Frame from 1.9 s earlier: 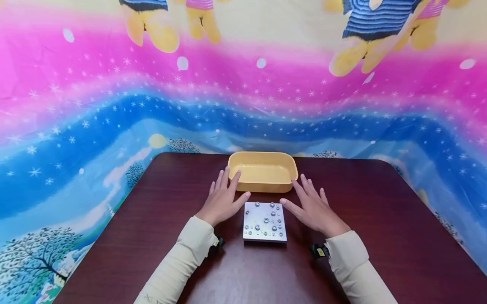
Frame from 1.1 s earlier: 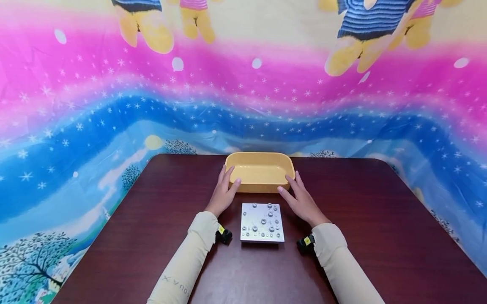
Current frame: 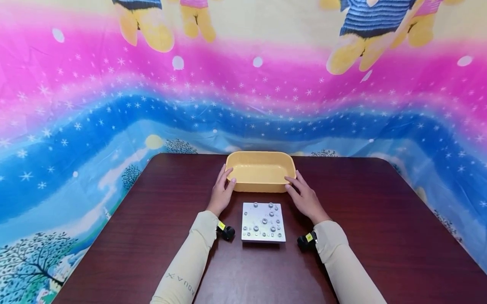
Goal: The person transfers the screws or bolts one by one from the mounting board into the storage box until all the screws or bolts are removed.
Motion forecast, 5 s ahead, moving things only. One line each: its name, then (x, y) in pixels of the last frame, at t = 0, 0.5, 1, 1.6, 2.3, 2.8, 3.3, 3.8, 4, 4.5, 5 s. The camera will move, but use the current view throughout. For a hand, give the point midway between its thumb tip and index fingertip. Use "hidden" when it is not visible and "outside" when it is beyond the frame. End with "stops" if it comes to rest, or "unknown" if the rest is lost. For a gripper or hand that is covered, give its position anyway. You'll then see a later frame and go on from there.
yellow plastic storage box: (261, 171) (262, 172) (261, 175) (261, 180) stops
left hand: (236, 173) (237, 174) (237, 178) (236, 184) (234, 191) stops
right hand: (288, 182) (288, 186) (288, 193) (291, 199) (291, 202) (290, 199) (282, 207) (279, 209) (279, 209) (279, 210) (281, 205)

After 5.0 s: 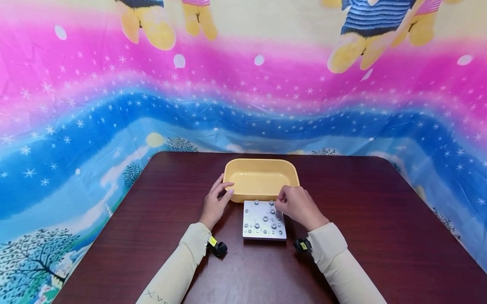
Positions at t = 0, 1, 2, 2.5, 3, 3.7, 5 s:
small silver screw: (278, 203) (276, 193) (269, 180) (267, 183) stops
right hand: (282, 203) (281, 192) (274, 181) (272, 181) (270, 176) (275, 172) (283, 219)

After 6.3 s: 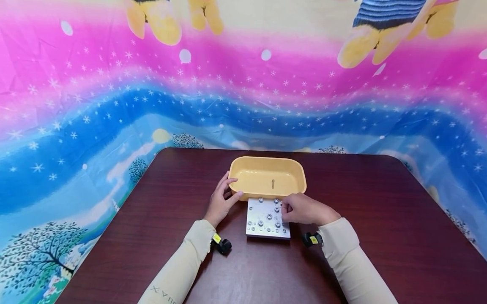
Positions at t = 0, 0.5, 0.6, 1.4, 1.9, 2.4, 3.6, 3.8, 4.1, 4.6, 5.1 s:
small silver screw: (283, 216) (282, 215) (281, 214) (280, 208) (279, 195) (276, 185) (275, 182) (275, 183) (273, 185) (277, 190) hidden
right hand: (288, 218) (286, 216) (286, 215) (282, 210) (282, 195) (279, 185) (278, 183) (278, 183) (277, 181) (278, 179) (282, 180)

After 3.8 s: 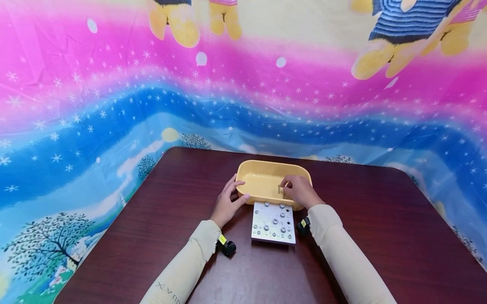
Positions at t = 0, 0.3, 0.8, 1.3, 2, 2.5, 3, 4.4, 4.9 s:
right hand: (285, 188) (284, 186) (286, 184) (290, 185) (293, 216) (296, 233) (295, 238) (297, 235) (296, 232)

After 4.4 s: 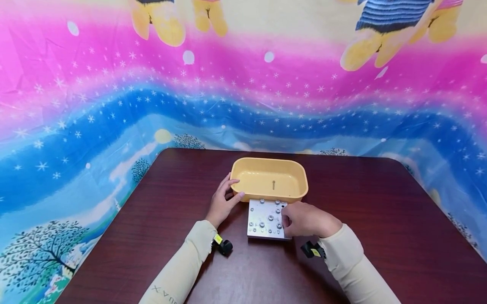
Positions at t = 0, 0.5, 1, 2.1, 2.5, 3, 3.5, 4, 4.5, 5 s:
small silver screw: (285, 231) (284, 228) (283, 221) (278, 191) (277, 185) (275, 184) (277, 186) (275, 190) (277, 191) (279, 192)
right hand: (291, 231) (290, 228) (287, 221) (280, 191) (279, 184) (277, 182) (277, 184) (277, 186) (278, 185) (280, 176)

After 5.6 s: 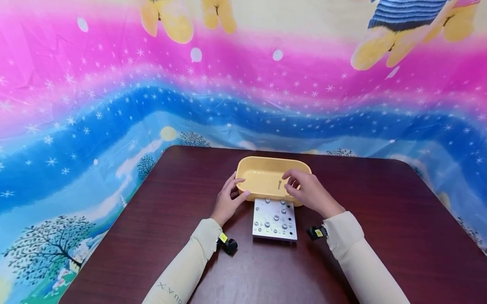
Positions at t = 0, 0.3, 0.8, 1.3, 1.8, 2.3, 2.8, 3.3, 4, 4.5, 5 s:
large silver bolt: (276, 218) (276, 218) (276, 218) (276, 218) (277, 217) (276, 217) (277, 217) (276, 215) (274, 213) (274, 207) (282, 189)
right hand: (286, 184) (284, 195) (281, 208) (278, 218) (279, 219) (280, 220) (279, 219) (280, 217) (279, 214) (279, 208) (286, 192)

